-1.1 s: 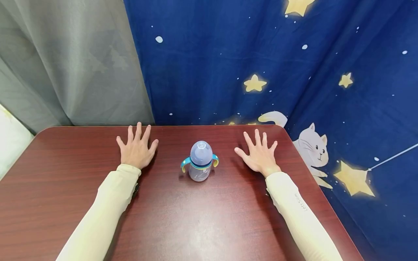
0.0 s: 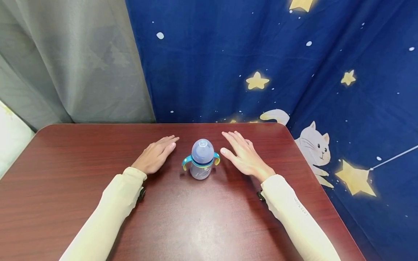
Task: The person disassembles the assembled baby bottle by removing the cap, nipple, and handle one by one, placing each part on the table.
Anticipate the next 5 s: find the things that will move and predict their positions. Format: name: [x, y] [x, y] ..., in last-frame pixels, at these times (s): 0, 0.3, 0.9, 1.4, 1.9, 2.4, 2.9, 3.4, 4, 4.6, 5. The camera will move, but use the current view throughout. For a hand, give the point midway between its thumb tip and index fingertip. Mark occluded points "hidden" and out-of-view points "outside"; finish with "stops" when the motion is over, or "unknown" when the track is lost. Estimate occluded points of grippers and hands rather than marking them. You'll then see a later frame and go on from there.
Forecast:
clear dome bottle cap: [202, 150] [202, 150] [203, 150] [203, 150] [202, 150] [203, 150] [206, 150] [210, 147] [215, 145] [209, 159] [206, 168]
blue nipple collar with straw: hidden hidden hidden hidden hidden hidden hidden [199, 155] [198, 147] [193, 140] [191, 137]
teal and yellow handle ring: [196, 164] [196, 164] [197, 164] [196, 164] [196, 164] [195, 164] [196, 163] [196, 162] [192, 156] [185, 150] [184, 148]
clear baby bottle body: [201, 172] [201, 172] [202, 173] [202, 173] [202, 172] [201, 171] [202, 171] [199, 168] [195, 163] [188, 156] [187, 154]
left hand: [173, 142] [181, 150] [193, 161] [196, 164] [196, 164] [196, 164] [197, 162] [197, 161] [193, 156] [185, 148] [184, 146]
right hand: [218, 142] [212, 145] [205, 150] [200, 152] [199, 153] [199, 152] [202, 152] [206, 149] [210, 149] [204, 162] [202, 171]

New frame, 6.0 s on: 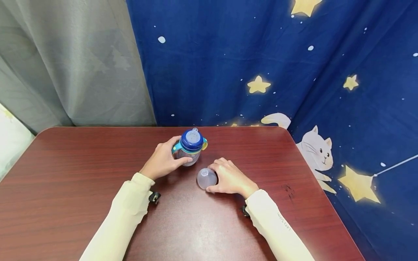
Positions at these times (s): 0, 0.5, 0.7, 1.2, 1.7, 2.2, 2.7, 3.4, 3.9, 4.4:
blue nipple collar with straw: [192, 139] [192, 139] [192, 139] [194, 140] [197, 142] [198, 142] [198, 142] [197, 145] [198, 145] [198, 142]
right hand: [204, 182] [204, 183] [204, 183] [202, 155] [194, 145] stops

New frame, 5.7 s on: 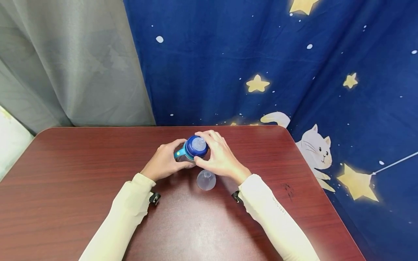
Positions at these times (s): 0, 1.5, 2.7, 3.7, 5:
blue nipple collar with straw: [197, 146] [198, 144] [201, 135] [211, 120] [219, 133]
right hand: [191, 146] [191, 144] [194, 135] [204, 118] [212, 132]

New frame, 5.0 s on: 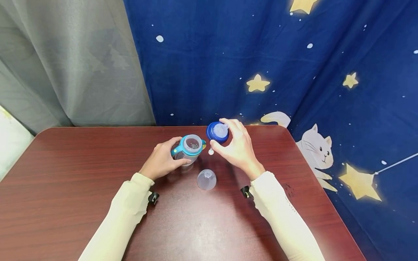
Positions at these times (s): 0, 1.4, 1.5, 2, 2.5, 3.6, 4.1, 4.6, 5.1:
blue nipple collar with straw: [218, 132] [220, 145] [221, 145] [223, 151] [222, 156] [227, 162] [227, 160] hidden hidden
right hand: [211, 131] [215, 144] [216, 145] [218, 151] [218, 156] [222, 163] [219, 157] [205, 146] [191, 150]

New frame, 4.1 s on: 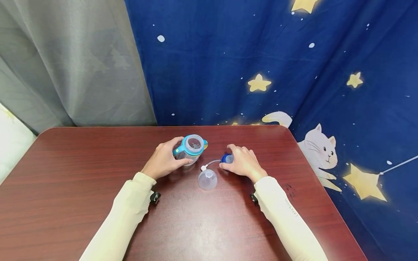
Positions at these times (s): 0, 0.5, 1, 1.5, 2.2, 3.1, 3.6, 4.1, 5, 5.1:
teal and yellow handle ring: [186, 150] [187, 150] [189, 151] [189, 150] [191, 144] [208, 122] [210, 130] [207, 141] stops
right hand: [220, 156] [206, 145] [192, 149] [192, 148] [196, 141] [210, 124] [212, 132] [207, 141] [203, 143] [203, 141]

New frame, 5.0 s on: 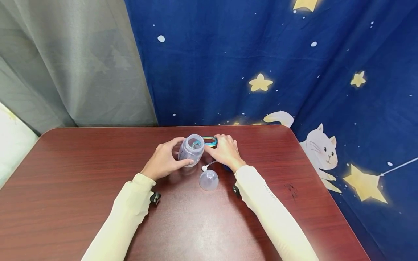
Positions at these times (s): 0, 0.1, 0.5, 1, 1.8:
clear baby bottle body: [191, 151] [191, 151] [190, 150] [189, 151] [183, 162]
left hand: [187, 152] [186, 152] [185, 151] [184, 152] [178, 162]
right hand: [204, 143] [203, 141] [203, 143] [204, 139] [187, 155]

